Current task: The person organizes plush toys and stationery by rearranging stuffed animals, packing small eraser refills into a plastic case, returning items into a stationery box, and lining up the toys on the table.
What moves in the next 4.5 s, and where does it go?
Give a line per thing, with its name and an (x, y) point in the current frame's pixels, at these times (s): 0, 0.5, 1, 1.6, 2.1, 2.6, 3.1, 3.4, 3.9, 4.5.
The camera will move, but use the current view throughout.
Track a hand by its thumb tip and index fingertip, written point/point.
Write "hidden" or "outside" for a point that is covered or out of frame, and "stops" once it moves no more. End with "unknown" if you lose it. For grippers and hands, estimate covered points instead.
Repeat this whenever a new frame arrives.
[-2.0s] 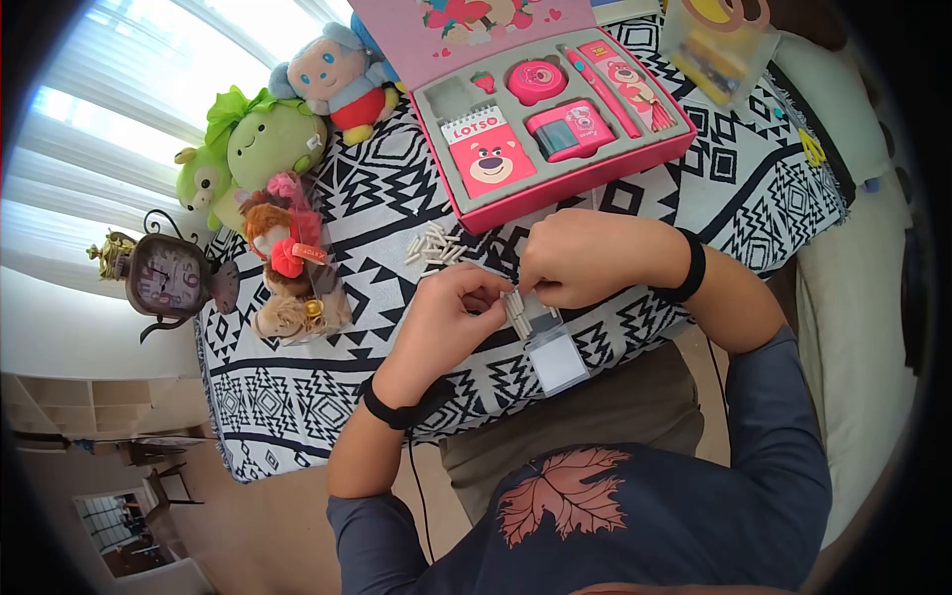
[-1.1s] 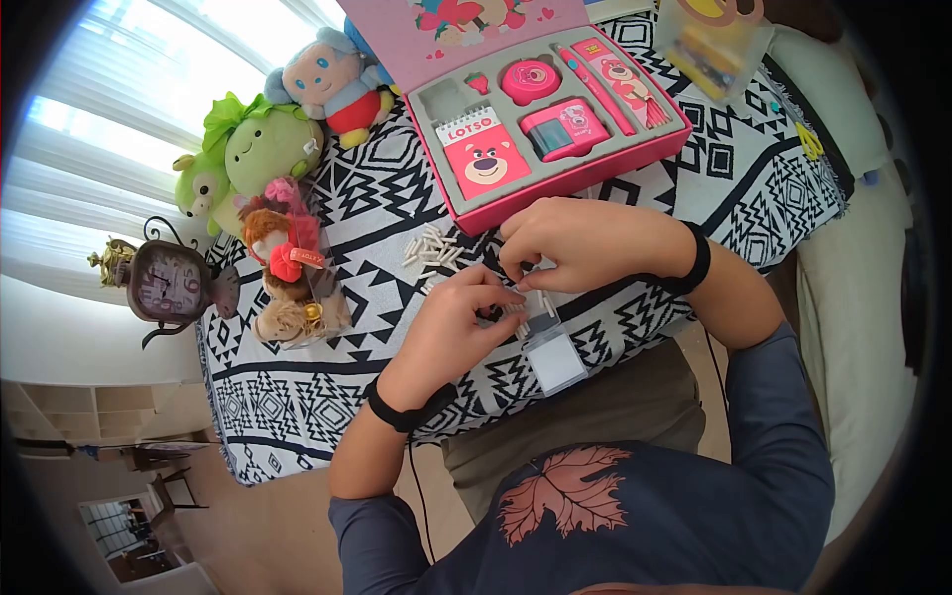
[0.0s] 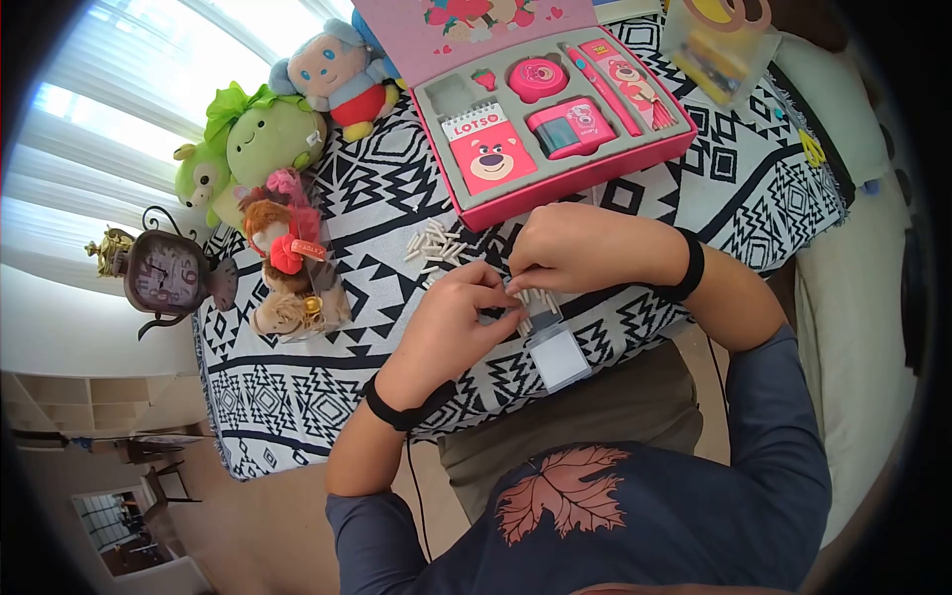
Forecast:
white eraser refill: hidden hidden (444, 265) (421, 260) (496, 272) (523, 294) (528, 316) stops
left hand: (519, 322)/(519, 303) (437, 277)/(439, 253) (450, 268)/(443, 261) (425, 267)/(414, 265) (493, 267)/(499, 267) (494, 300)/(502, 292) (519, 328)/(527, 316) (516, 324)/(519, 307) (519, 339)/(521, 318) (520, 342)/(521, 323)
right hand: (526, 289)/(532, 279) (529, 295)/(549, 288) (515, 280)/(532, 272) (512, 273)/(531, 267) (510, 282)/(509, 263) (537, 294)/(533, 280) (539, 295)/(531, 291) (541, 303)/(534, 301) (545, 312)/(540, 315) (547, 306)/(539, 304)

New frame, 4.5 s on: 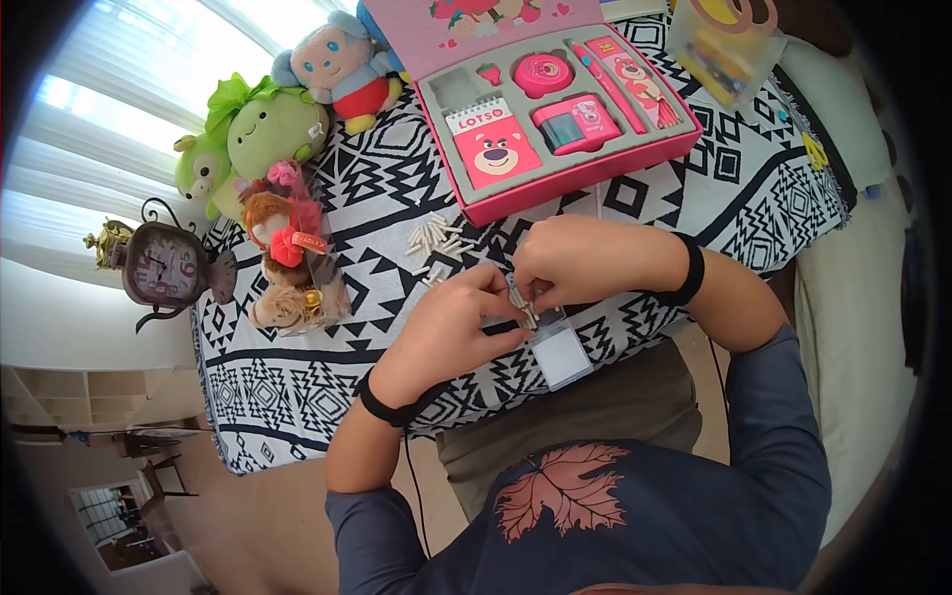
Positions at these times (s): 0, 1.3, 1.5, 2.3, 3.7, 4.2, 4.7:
white eraser refill: hidden (444, 256) (439, 256) (442, 254) (541, 299) (540, 316) (536, 318)
left hand: (522, 338)/(523, 319) (450, 267)/(444, 246) (443, 261)/(434, 252) (442, 260)/(433, 248) (523, 321)/(533, 308) (523, 322)/(530, 307) (521, 323)/(522, 311)
right hand: (549, 302)/(541, 300) (518, 278)/(521, 267) (516, 275)/(519, 267) (503, 297)/(484, 270) (559, 293)/(548, 291) (559, 305)/(553, 300) (552, 306)/(547, 303)

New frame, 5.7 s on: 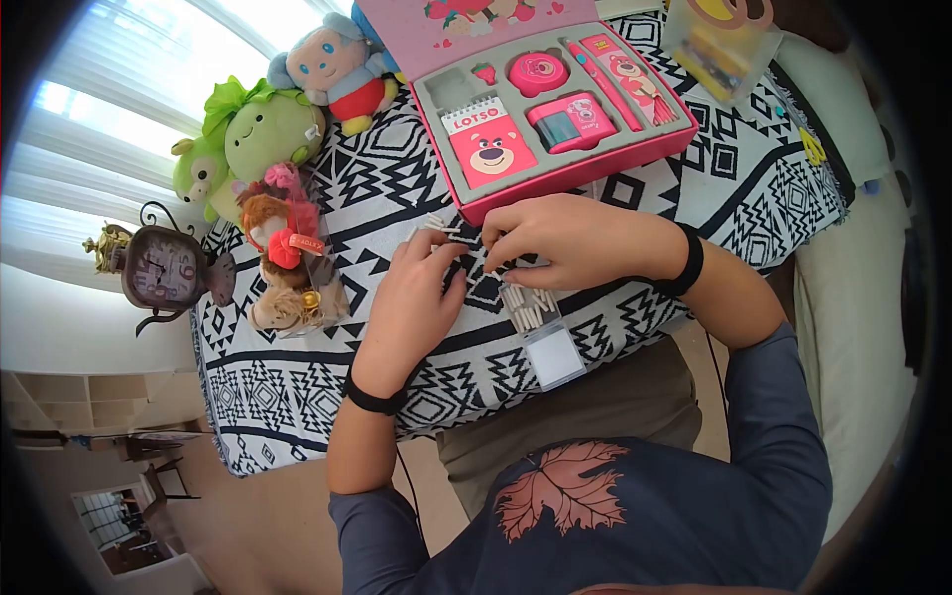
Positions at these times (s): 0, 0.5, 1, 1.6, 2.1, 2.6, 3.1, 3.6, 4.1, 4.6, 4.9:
white eraser refill: hidden (455, 287) (518, 297) (516, 297) (525, 300) (532, 302) hidden hidden hidden hidden hidden
left hand: (460, 277)/(462, 250) (456, 292)/(458, 283) (508, 319)/(514, 308) (505, 320)/(511, 309) (506, 320)/(517, 307) stops
right hand: (514, 282)/(502, 271) (496, 278)/(505, 265) (534, 286)/(542, 274) (536, 289)/(544, 279) (545, 295)/(539, 291) (543, 289)/(536, 284) (552, 301)/(540, 295) (535, 291)/(531, 283) (542, 295)/(531, 285) (537, 297)/(543, 285) (540, 298)/(542, 288)

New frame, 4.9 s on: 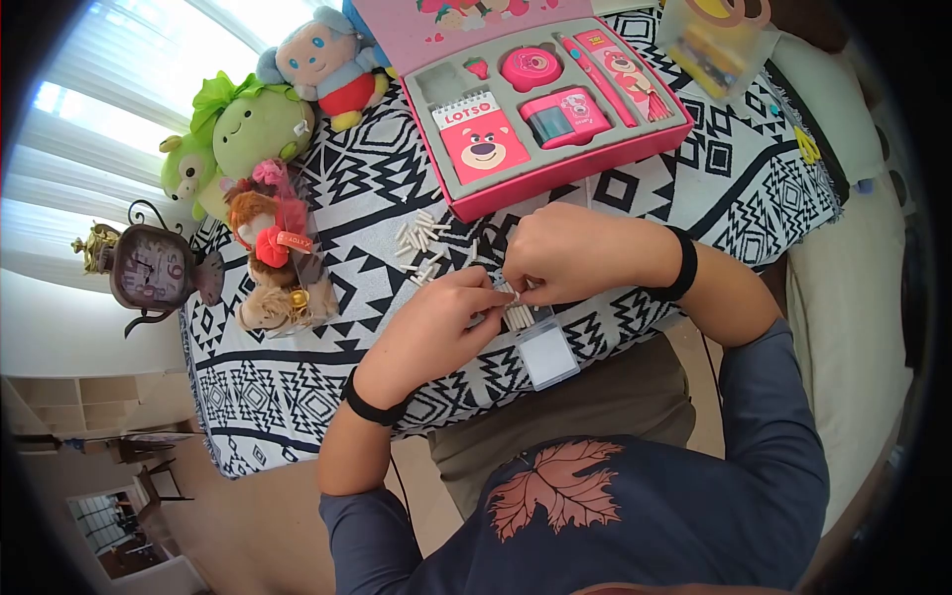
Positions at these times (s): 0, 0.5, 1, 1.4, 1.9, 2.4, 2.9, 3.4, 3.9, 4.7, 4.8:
right hand: (533, 296)/(535, 286) (534, 286)/(529, 280) (528, 290)/(528, 277) (535, 293)/(526, 287) (531, 298)/(531, 285) (538, 299)/(535, 294) (552, 304)/(538, 303) (544, 310)/(536, 314) (541, 309)/(534, 308) (550, 303)/(552, 295) (545, 302)/(550, 292)

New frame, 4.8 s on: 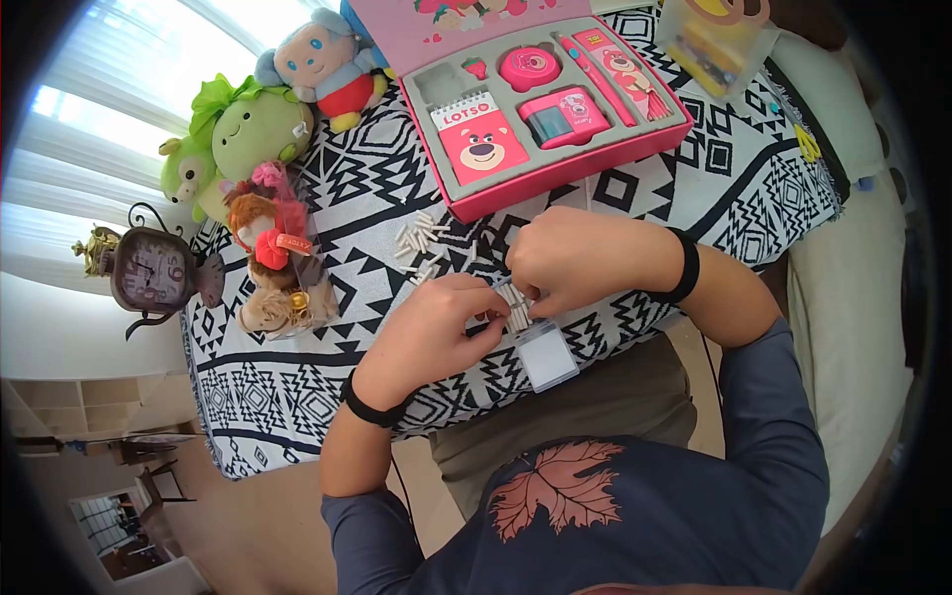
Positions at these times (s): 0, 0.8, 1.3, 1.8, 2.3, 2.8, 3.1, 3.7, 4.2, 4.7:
white eraser refill: hidden hidden (496, 287) (525, 308) hidden hidden hidden hidden hidden hidden
white eraser refill: (472, 253) (472, 253) (472, 253) (472, 253) (472, 257) (487, 252) (519, 280) (515, 296) hidden hidden
white eraser refill: hidden hidden hidden hidden hidden hidden hidden (427, 274) (427, 289) (490, 279)
left hand: (496, 325)/(502, 314) (500, 326)/(502, 314) (493, 290)/(482, 280) (454, 293)/(458, 269) (463, 277)/(469, 250) (474, 291)/(489, 263) (434, 267)/(437, 243) (430, 279)/(433, 260) (430, 292)/(428, 275) (488, 284)/(482, 276)
right hand: (545, 303)/(549, 292) (553, 301)/(547, 302) (515, 298)/(502, 284) (544, 306)/(538, 301) (528, 292)/(525, 287) (502, 248)/(496, 244) (529, 284)/(522, 281) (531, 298)/(529, 291) (502, 280)/(504, 271) (509, 291)/(506, 277)

